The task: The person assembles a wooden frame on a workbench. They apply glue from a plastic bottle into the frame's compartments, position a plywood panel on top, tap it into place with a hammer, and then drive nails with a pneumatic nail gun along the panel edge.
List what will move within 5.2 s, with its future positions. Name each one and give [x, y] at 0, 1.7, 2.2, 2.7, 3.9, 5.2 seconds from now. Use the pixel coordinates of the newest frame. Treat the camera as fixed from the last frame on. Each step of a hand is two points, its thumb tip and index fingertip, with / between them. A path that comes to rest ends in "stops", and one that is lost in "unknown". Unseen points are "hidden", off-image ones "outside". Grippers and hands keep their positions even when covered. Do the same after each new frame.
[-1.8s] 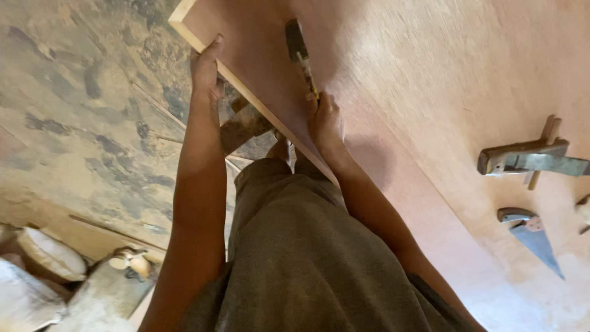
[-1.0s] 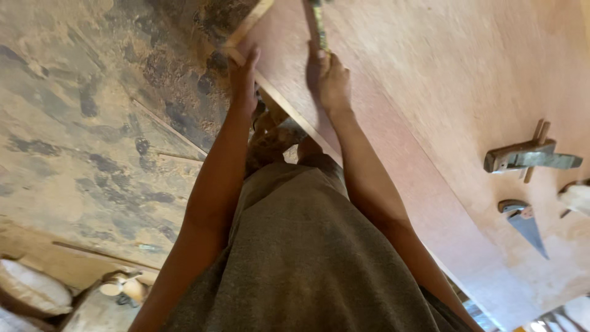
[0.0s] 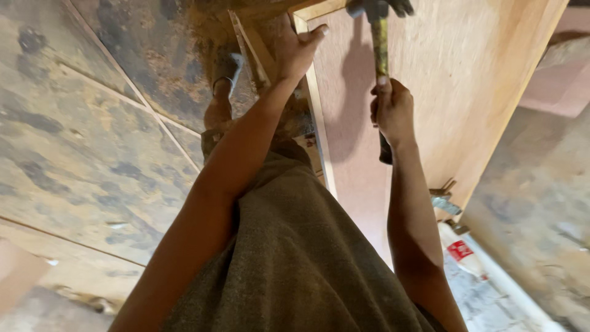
claw hammer: [382, 65] hidden [396, 57] [377, 75] [324, 191] [336, 211]
left hand: [326, 26]/[300, 9] [326, 43]/[304, 28] [323, 47]/[300, 28] [314, 45]/[292, 23] [331, 78]/[327, 63] [336, 121]/[352, 95]
right hand: [382, 74]/[372, 94] outside [393, 70]/[385, 69] [371, 80]/[367, 80] [327, 192]/[312, 195] [331, 211]/[322, 207]

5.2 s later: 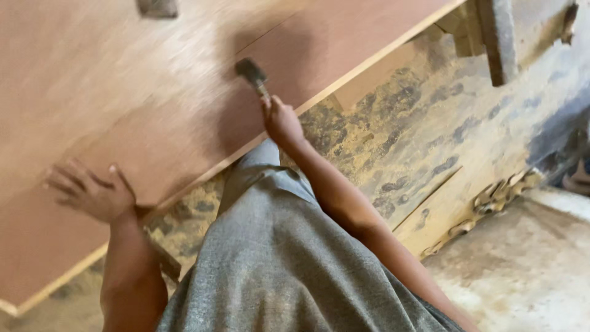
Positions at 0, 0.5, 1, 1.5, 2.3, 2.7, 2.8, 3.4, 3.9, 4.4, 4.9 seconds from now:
claw hammer: [263, 90] [270, 87] [389, 11] outside outside outside outside outside outside hidden hidden
left hand: [112, 165]/[67, 162] [105, 142]/[81, 139] [340, 30]/outside outside outside outside outside [383, 38]/[369, 15] [351, 40]/[342, 13] [287, 211]/[276, 221] [346, 183]/[344, 183]
right hand: [264, 99]/[269, 106] [270, 90]/[276, 96] [391, 17]/[382, 32] outside outside outside outside outside outside [202, 75]/[176, 52] [175, 191]/[150, 190]

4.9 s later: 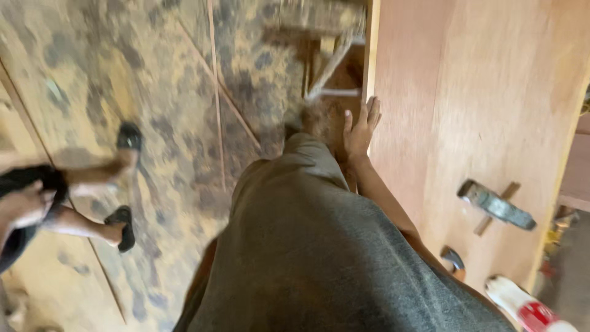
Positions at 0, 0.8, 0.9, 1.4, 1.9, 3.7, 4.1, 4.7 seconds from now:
pneumatic nail gun: hidden hidden hidden hidden hidden hidden [577, 84] outside
yellow coiled air hose: hidden hidden hidden hidden hidden [543, 83] [565, 87] outside
left hand: [230, 227]/[227, 223] [166, 31]/[158, 36] outside outside outside unknown
right hand: [349, 112]/[365, 99] [347, 12]/[366, 13] [344, 9]/[360, 15] outside outside outside/[586, 2] outside outside

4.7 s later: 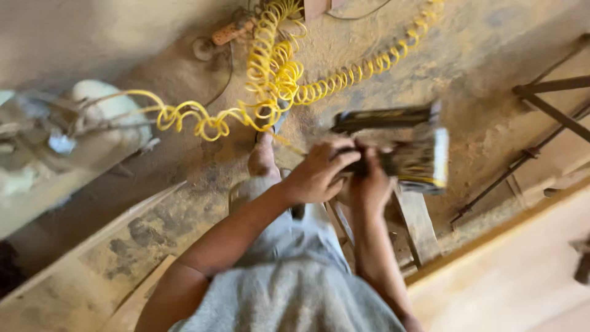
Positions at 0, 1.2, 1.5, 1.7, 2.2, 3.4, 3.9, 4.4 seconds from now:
pneumatic nail gun: [396, 152] outside outside outside outside outside outside outside
yellow coiled air hose: [272, 83] outside outside outside outside outside outside outside
left hand: [338, 175]/[346, 152] outside outside outside outside outside outside outside
right hand: [375, 151]/[374, 148] outside outside outside outside outside outside outside

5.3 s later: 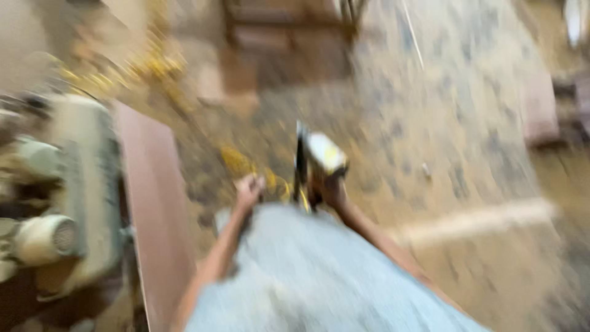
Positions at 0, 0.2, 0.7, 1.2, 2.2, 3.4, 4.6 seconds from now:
pneumatic nail gun: [319, 164] [356, 138] [403, 61] outside outside outside outside
yellow coiled air hose: [166, 74] [185, 50] outside outside outside outside outside
strip of nails: hidden hidden [329, 70] outside outside outside outside
strip of nails: hidden hidden [334, 53] outside outside outside outside
left hand: [265, 182]/[263, 189] [284, 145]/[285, 152] [332, 65]/[336, 66] outside outside outside outside
right hand: [312, 198]/[316, 191] [346, 157]/[345, 159] [396, 67]/[393, 71] outside outside outside outside

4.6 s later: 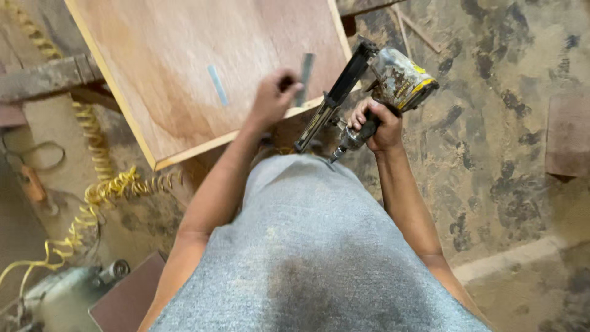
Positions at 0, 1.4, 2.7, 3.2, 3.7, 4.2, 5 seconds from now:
pneumatic nail gun: [373, 92] [377, 100] [327, 51] [308, 69] [312, 65] [315, 60] [344, 49]
yellow coiled air hose: [115, 187] [147, 193] [273, 147] [292, 143] [303, 132] [299, 142] [311, 133]
strip of nails: [304, 79] [360, 77] hidden hidden hidden hidden hidden
left hand: [297, 83]/[294, 80] [319, 82]/[311, 85] [319, 74]/[329, 75] [306, 93]/[320, 83] [307, 88]/[320, 76] [313, 87]/[324, 71] [336, 73]/[349, 57]
right hand: [373, 104]/[365, 115] [398, 96]/[385, 108] [327, 45]/[336, 52] [308, 71]/[316, 80] [309, 64]/[318, 74] [313, 60]/[321, 69] [342, 46]/[350, 56]

